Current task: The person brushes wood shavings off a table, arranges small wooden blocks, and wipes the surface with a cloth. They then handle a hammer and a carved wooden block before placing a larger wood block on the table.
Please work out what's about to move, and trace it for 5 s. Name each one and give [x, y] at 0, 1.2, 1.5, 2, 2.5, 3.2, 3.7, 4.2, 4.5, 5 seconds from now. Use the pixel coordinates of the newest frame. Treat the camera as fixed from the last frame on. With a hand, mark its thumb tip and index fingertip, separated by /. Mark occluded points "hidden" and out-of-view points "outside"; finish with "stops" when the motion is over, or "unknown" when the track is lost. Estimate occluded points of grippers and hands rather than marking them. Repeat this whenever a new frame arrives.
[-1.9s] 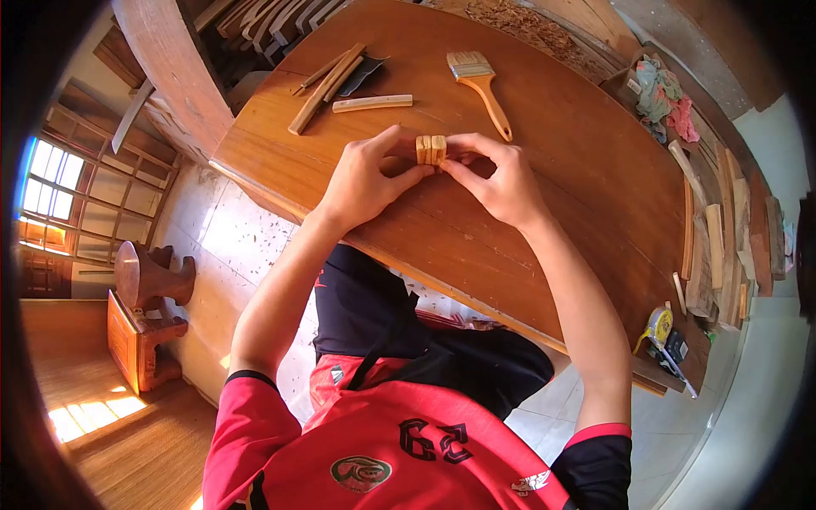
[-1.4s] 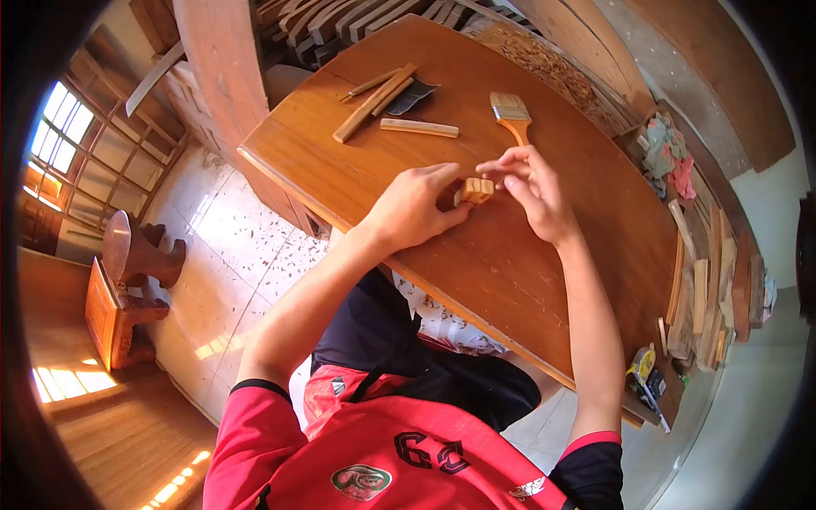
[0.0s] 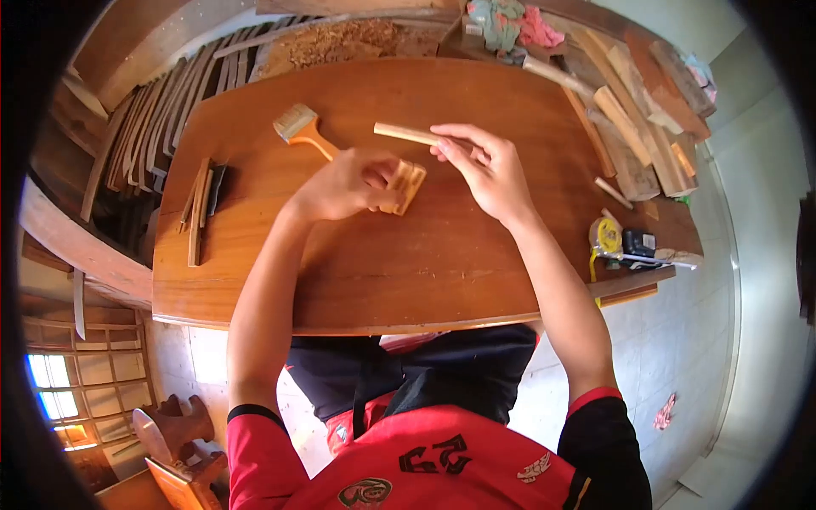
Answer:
small orange wooden block: [396, 186] [371, 181] stops
pale wooden stick: [414, 135] [429, 150] [446, 137] [442, 152] [444, 153] [448, 155] [444, 143] [426, 140] [422, 143] [418, 150]
left hand: [403, 200]/[402, 184] [390, 145]/[389, 135] [384, 187]/[383, 177] [343, 454]/[357, 462] outside/[367, 491] [360, 219]/[354, 193] [380, 180]/[373, 164] [384, 148]/[384, 138] [384, 144]/[386, 138] [380, 139]/[383, 137]
right hand: [445, 148]/[438, 135] [448, 157]/[441, 145] [464, 146]/[462, 134] [457, 161]/[456, 151] [459, 157]/[458, 148] [464, 163]/[468, 154] [465, 152]/[467, 145] [453, 156]/[450, 146] [451, 159]/[443, 145] [444, 168]/[439, 155]

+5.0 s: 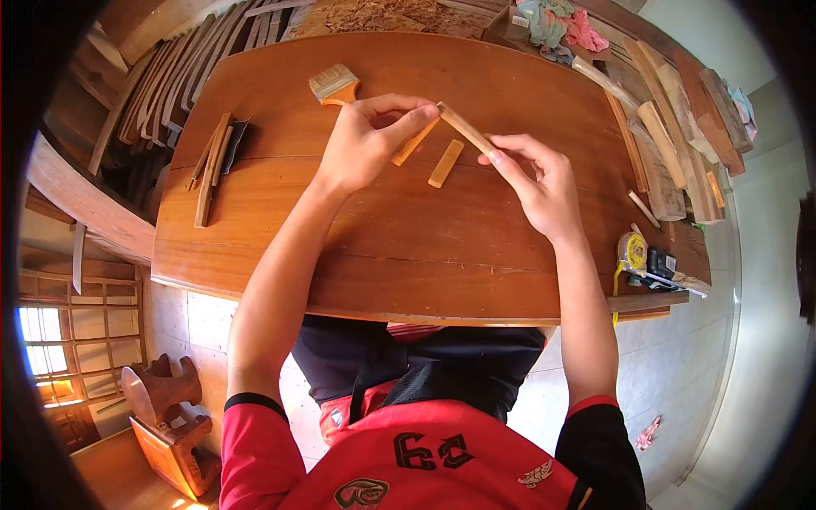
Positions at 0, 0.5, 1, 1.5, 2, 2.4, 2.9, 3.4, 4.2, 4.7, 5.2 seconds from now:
pale wooden stick: [468, 131] [462, 142] [501, 136] [495, 143] stops
small orange wooden block: [715, 190] [715, 190] [715, 190] [715, 190] [715, 190] [715, 190] [715, 190] [715, 190] [647, 196] [526, 189] [525, 189]
left hand: [429, 112]/[430, 112] [431, 128]/[423, 121] [423, 153]/[412, 144] [402, 128]/[387, 116] [209, 156]/[198, 156] [211, 158]/[199, 156] [211, 156]/[206, 161] [281, 183]/[278, 165] [296, 216]/[298, 207] [293, 216]/[295, 213] [292, 217]/[294, 214]
right hand: [494, 155]/[488, 141] [482, 162]/[477, 148] [517, 144]/[516, 130] [508, 155]/[511, 142] [504, 157]/[509, 148] [509, 157]/[513, 150] [510, 161]/[515, 154] [720, 187]/[723, 184] [660, 222]/[666, 214] [545, 212]/[555, 198] [764, 185]/[774, 183]

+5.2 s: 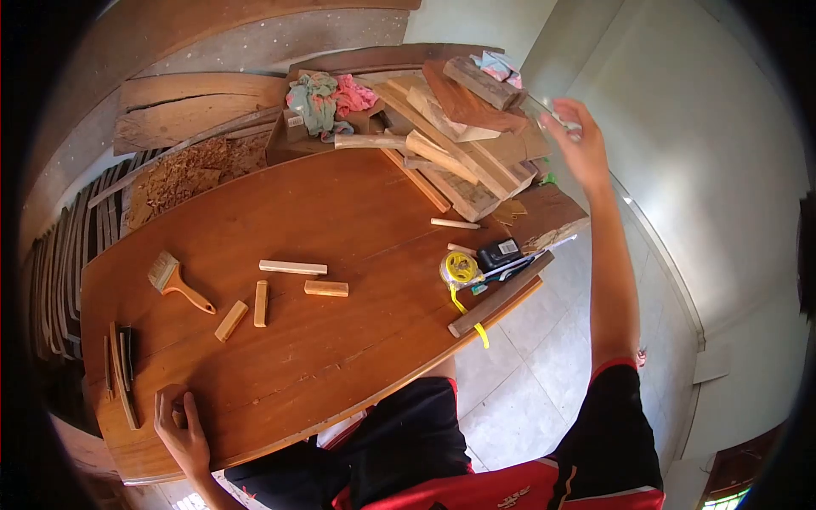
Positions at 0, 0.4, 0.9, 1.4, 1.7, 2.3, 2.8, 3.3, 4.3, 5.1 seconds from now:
light blue and pink cloth: [497, 68] [496, 66] [390, 153] [387, 201] stops
grey weathered wood block: [482, 83] [482, 83] [482, 83] [482, 83] [482, 78] [374, 189] [393, 281] [375, 304] stops
large reddish wood block: [465, 103] [465, 103] [465, 103] [465, 103] [465, 103] [465, 103] [465, 103] [465, 103] [464, 103] [408, 123]
left hand: [182, 397]/[183, 395] [178, 397]/[180, 396] [177, 397]/[180, 399] [174, 398]/[176, 402] [172, 399]/[174, 403] [173, 401]/[174, 403] [345, 320]/[322, 266] [452, 84]/[414, 84] [477, 76]/[450, 94] [397, 106]/[340, 122]
right hand: [541, 117]/[556, 103] [494, 66]/[502, 52] [425, 158]/[394, 158] [466, 89]/[477, 44] [483, 99]/[507, 59] [409, 245]/[400, 159] [395, 330]/[429, 272] [525, 162]/[542, 129] [491, 82]/[479, 98] [475, 97]/[481, 94]

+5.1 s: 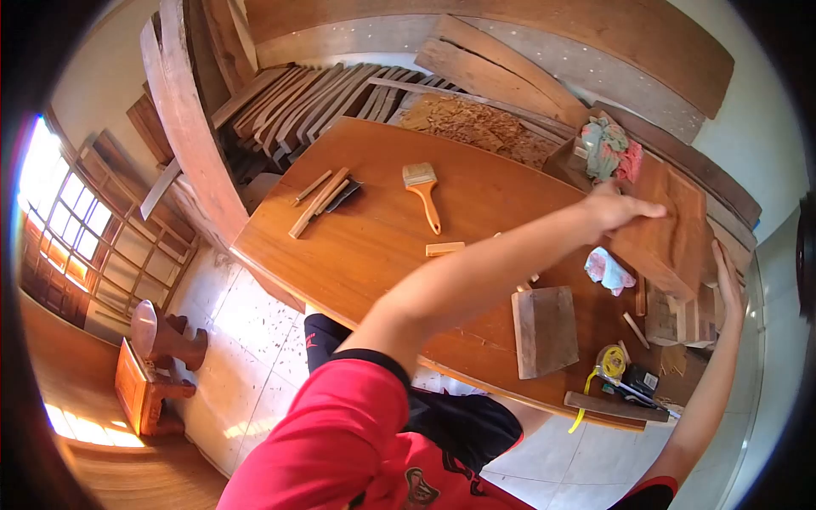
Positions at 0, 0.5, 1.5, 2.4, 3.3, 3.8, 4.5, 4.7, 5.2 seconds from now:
large reddish wood block: [663, 227] [348, 113] [338, 139] [330, 153] stops
tan square wood block: [695, 246] [700, 244] [700, 248] [696, 244] [637, 194] [342, 122] [342, 129] stops
long wooden plank: [683, 260] [683, 260] [683, 260] [683, 260] [683, 260] [683, 260] [683, 260] [683, 260] [681, 243]
left hand: [664, 211]/[620, 187] [327, 101]/[331, 105] [321, 126]/[321, 128] [313, 200]/[306, 193] [305, 215]/[299, 205] [306, 216]/[298, 203] [299, 211]/[295, 201] stops
right hand: [716, 242]/[723, 243] [694, 249]/[718, 240] [693, 248]/[708, 235] [692, 251]/[715, 232] [633, 225]/[660, 165] [323, 132]/[356, 106] [437, 117]/[469, 87] [658, 200]/[695, 191] [670, 256]/[702, 235]

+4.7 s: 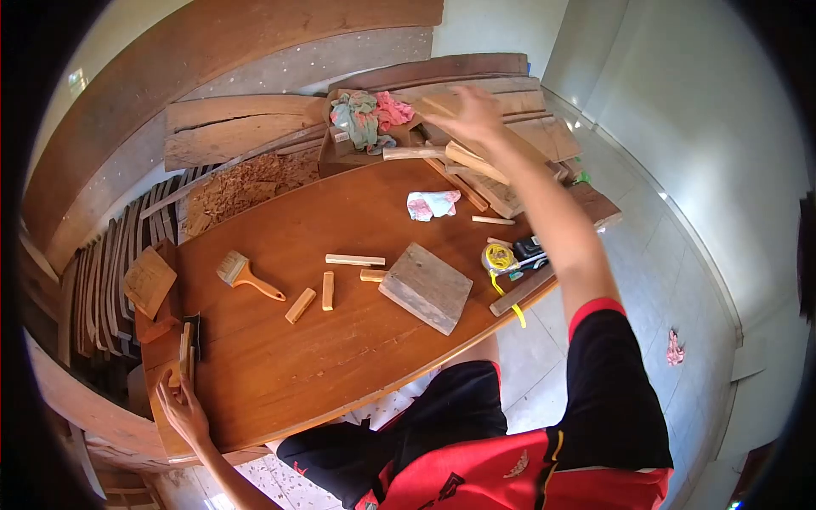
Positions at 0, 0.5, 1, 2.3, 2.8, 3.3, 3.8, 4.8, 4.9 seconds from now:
long wooden plank: [491, 135] [472, 133] [420, 113] [254, 224] stops
bird-carved wooden block: [476, 162] [476, 162] [476, 162] [476, 162] [480, 157] [454, 154] [331, 303] [341, 272] [344, 271]
left hand: [180, 380]/[168, 374] [179, 379]/[168, 378] [175, 377]/[167, 376] [175, 381]/[169, 375] [176, 381]/[169, 376] [170, 386]/[161, 381] [311, 351]/[303, 307] [317, 309]/[297, 281] [309, 298]/[282, 273]
right hand: [427, 121]/[454, 88] [470, 150]/[484, 113] [425, 132]/[430, 86] [266, 222]/[252, 177] [485, 166]/[490, 129] [477, 186]/[467, 135] [391, 292]/[326, 284] [377, 252]/[360, 273] [385, 253]/[362, 256]

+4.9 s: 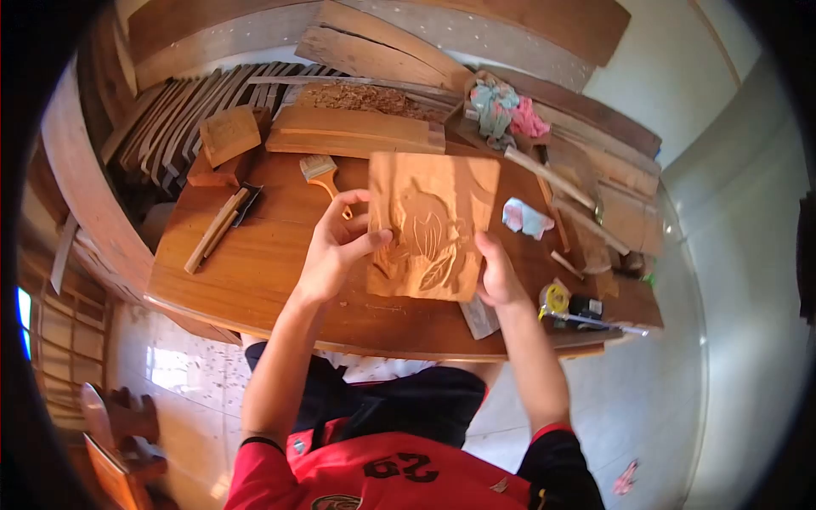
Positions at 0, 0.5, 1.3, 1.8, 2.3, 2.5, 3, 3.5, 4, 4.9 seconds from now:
pale wooden stick: [434, 224] [434, 224] [434, 224] [434, 224] [434, 224] [434, 224] [434, 224] [434, 224] [434, 224] [376, 215]
small orange wooden block: [446, 251] [446, 251] [446, 251] [446, 251] [446, 251] [446, 251] [446, 251] [446, 251] [446, 251] [382, 227]
grey weathered wood block: [481, 316] [481, 316] [481, 316] [481, 316] [481, 316] [481, 316] [477, 282] [501, 257] [500, 255] [509, 257]
bird-carved wooden block: [431, 227] [397, 277] [484, 127] [486, 147] [490, 153] stops
left hand: [391, 230]/[376, 194] [386, 261]/[399, 201] [279, 269]/[279, 259] [269, 258]/[272, 248] [262, 255]/[270, 246] [265, 258]/[272, 252] [279, 268]/[280, 261] [275, 266]/[279, 262] [445, 279]/[447, 230] [382, 228]/[387, 210]
right hand: [474, 234]/[449, 224] [443, 284]/[441, 235] [504, 131]/[514, 122] [502, 152]/[514, 143] [505, 163]/[523, 145] [515, 166]/[544, 141] [466, 312]/[495, 261] [487, 283]/[524, 249] [485, 280]/[518, 253] [490, 293]/[515, 265]

